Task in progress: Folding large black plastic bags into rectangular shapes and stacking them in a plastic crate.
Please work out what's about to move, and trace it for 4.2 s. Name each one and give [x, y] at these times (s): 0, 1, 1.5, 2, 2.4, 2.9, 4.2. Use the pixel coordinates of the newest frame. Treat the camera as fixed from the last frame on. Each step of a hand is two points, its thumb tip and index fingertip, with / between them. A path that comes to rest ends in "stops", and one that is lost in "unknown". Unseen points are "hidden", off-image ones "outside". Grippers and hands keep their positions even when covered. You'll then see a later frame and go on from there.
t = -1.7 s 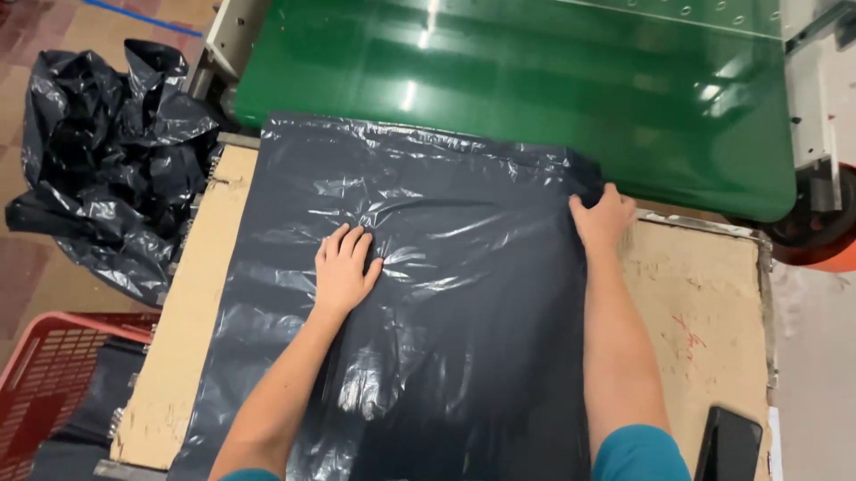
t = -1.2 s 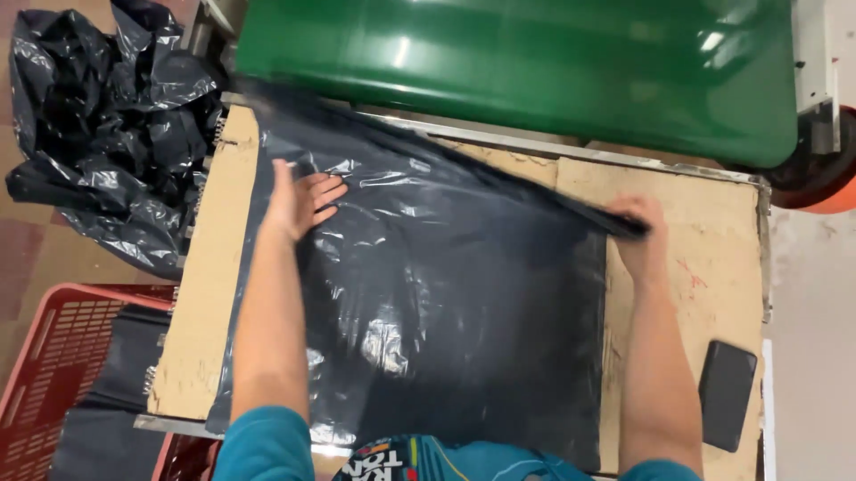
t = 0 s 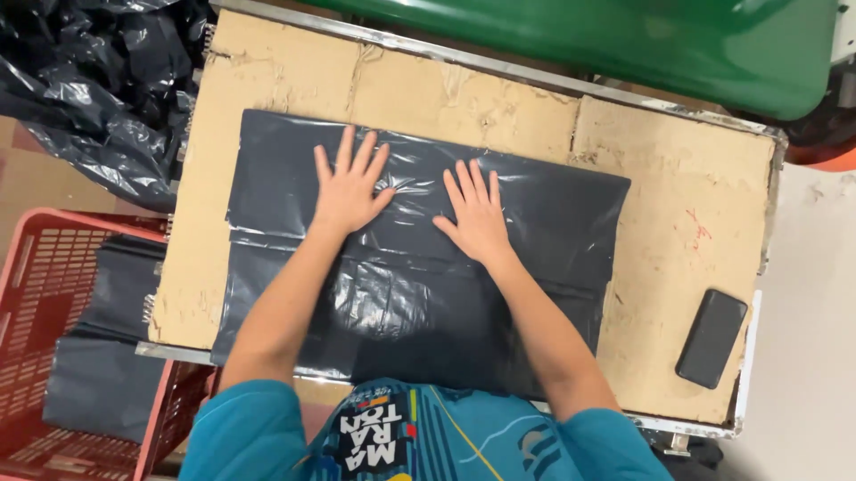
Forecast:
black plastic bag: [417, 261] [420, 249] [422, 251] [422, 255] [425, 257] [426, 256] [504, 278]
left hand: [391, 193]/[385, 149] [222, 176]/[226, 172] [270, 303]/[271, 292] [359, 292]/[335, 249] [436, 248]/[441, 208] [295, 280]/[263, 234] [420, 267]/[417, 266]
right hand: [437, 222]/[447, 174] [646, 242]/[648, 247] [556, 335]/[559, 324] [460, 302]/[496, 266] [425, 234]/[445, 200] [541, 270]/[583, 250] [485, 351]/[482, 343]

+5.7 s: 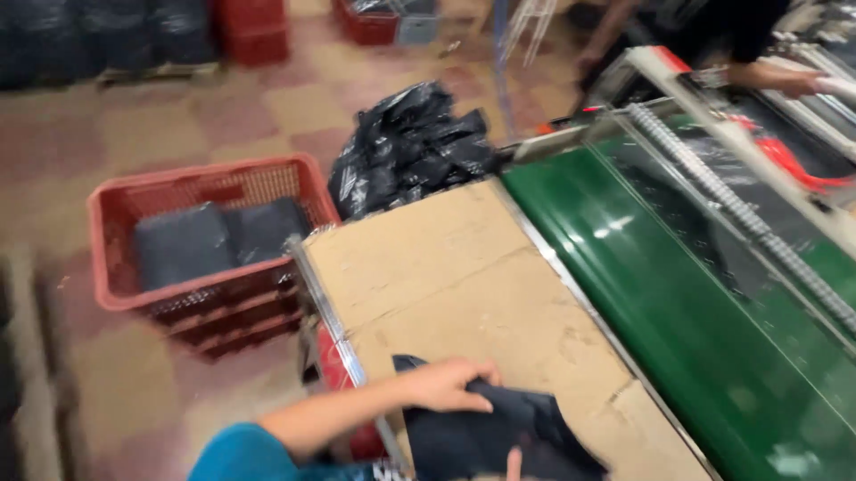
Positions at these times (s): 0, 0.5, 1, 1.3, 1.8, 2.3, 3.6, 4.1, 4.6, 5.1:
black plastic bag: [495, 430] [262, 239] [218, 170] [257, 184] [285, 208] [267, 217] hidden hidden hidden hidden
left hand: [491, 408]/[496, 390] [213, 238]/[209, 217] [196, 166]/[187, 158] [236, 170]/[230, 167] [266, 187]/[251, 187] [202, 238]/[194, 234] [465, 354]/[472, 333] stops
right hand: [503, 461]/[521, 449] [381, 310]/[393, 289] [372, 267]/[384, 254] [366, 266]/[376, 252] [361, 259]/[372, 248] [355, 256]/[367, 248] outside outside outside outside

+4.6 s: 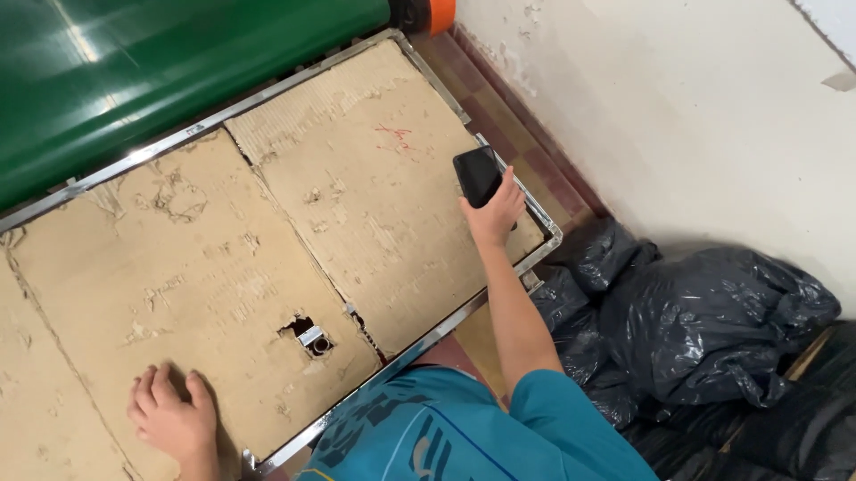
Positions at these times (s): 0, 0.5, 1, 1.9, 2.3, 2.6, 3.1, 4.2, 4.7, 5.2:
black plastic bag: hidden hidden hidden hidden hidden hidden hidden [13, 231] [105, 454] [99, 360]
black smartphone: [483, 184] [479, 186] [476, 188] [477, 196] [475, 195] [475, 197] [478, 198] stops
left hand: [191, 375]/[164, 364] [190, 377]/[164, 367] [190, 376]/[164, 368] [190, 377]/[164, 367] [187, 378]/[164, 367] [188, 378]/[166, 367] [138, 295]/[130, 294] outside unknown
right hand: [461, 196]/[511, 168] [458, 200]/[506, 169] [454, 199]/[499, 167] [511, 227]/[494, 208] [505, 228]/[485, 220] [500, 222]/[479, 212] [509, 219]/[494, 214] [312, 234]/[311, 171] [371, 464]/[365, 439] [317, 235]/[326, 219]

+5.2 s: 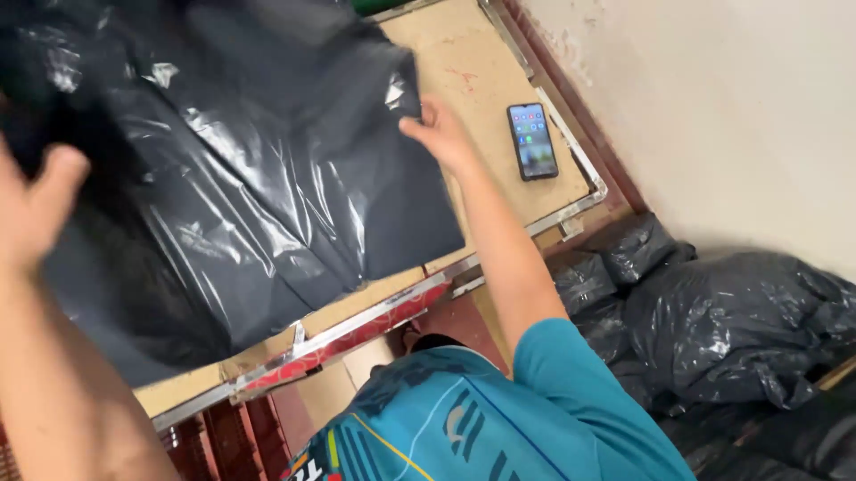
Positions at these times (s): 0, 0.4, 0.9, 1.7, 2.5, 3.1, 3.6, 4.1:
black plastic bag: [227, 174] [248, 169] [252, 172] [252, 194] [259, 200] [268, 189] [272, 194] [273, 211]
left hand: [70, 148]/[24, 95] [147, 341]/[123, 362] [166, 344]/[152, 362] [141, 369]/[142, 374] [257, 267]/[230, 241] [186, 169]/[149, 153] [235, 152]/[204, 134] [178, 190]/[155, 166]
right hand: [401, 121]/[409, 110] [429, 228]/[446, 200] [438, 207]/[458, 186] [455, 205]/[465, 180] [355, 210]/[354, 179] [299, 107]/[297, 72] [332, 28]/[339, 7] [386, 106]/[381, 80]

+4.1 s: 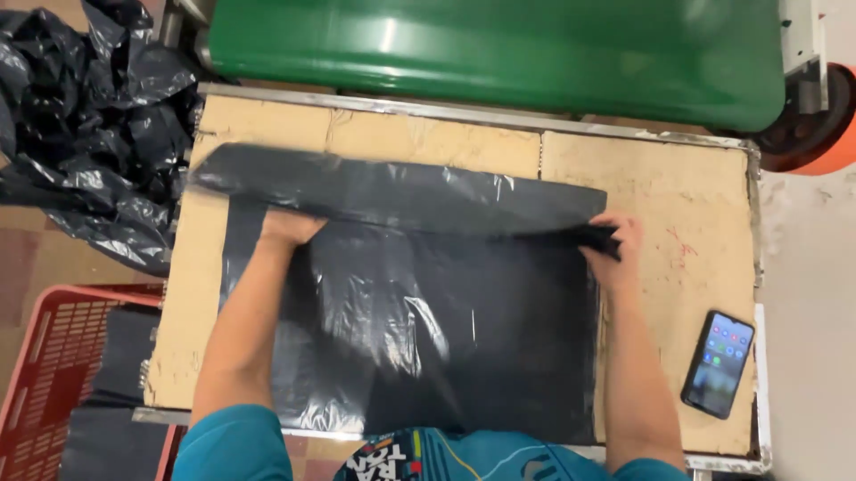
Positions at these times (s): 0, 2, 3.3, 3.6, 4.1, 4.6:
black plastic bag: [408, 281] [405, 313] [412, 324] [412, 316] [410, 315] [413, 365]
left hand: [337, 205]/[330, 170] [203, 287]/[200, 293] [345, 352]/[318, 309] [406, 310]/[404, 272] [297, 365]/[296, 332] [387, 404]/[381, 395]
right hand: [579, 243]/[593, 222] [598, 291]/[588, 294] [462, 365]/[487, 322] [425, 306]/[442, 271] [454, 335]/[473, 303] [366, 434]/[373, 415]

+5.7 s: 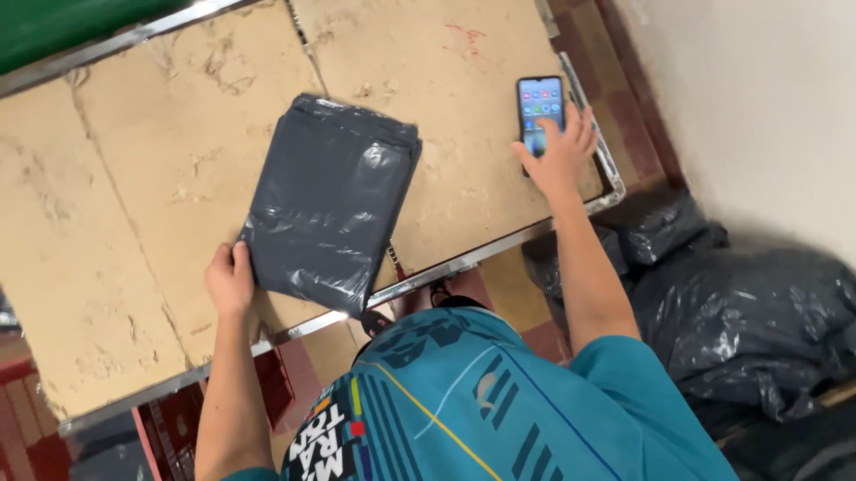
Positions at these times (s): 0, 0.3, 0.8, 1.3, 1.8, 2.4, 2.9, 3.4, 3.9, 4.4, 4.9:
black plastic bag: [332, 207] [343, 208] [349, 200] [350, 199] [347, 199] [354, 207] [356, 207] [353, 208] [353, 200] [304, 271] [164, 469]
left hand: [242, 241]/[243, 257] [285, 275]/[286, 286] [312, 294]/[320, 299] [334, 286]/[316, 273] [378, 267]/[356, 237] [303, 190]/[266, 168] [285, 160]/[276, 159] [281, 158]/[268, 158] [288, 165]/[277, 163] [246, 328]/[191, 331] outside
right hand: [513, 143]/[540, 121] [415, 225]/[435, 205] [432, 235]/[434, 200] [417, 254]/[416, 236] [386, 290]/[367, 240] [392, 258]/[377, 201] [538, 145]/[564, 113] [492, 176]/[516, 139] [414, 248]/[419, 196] [375, 244]/[369, 228] [281, 347]/[251, 328]

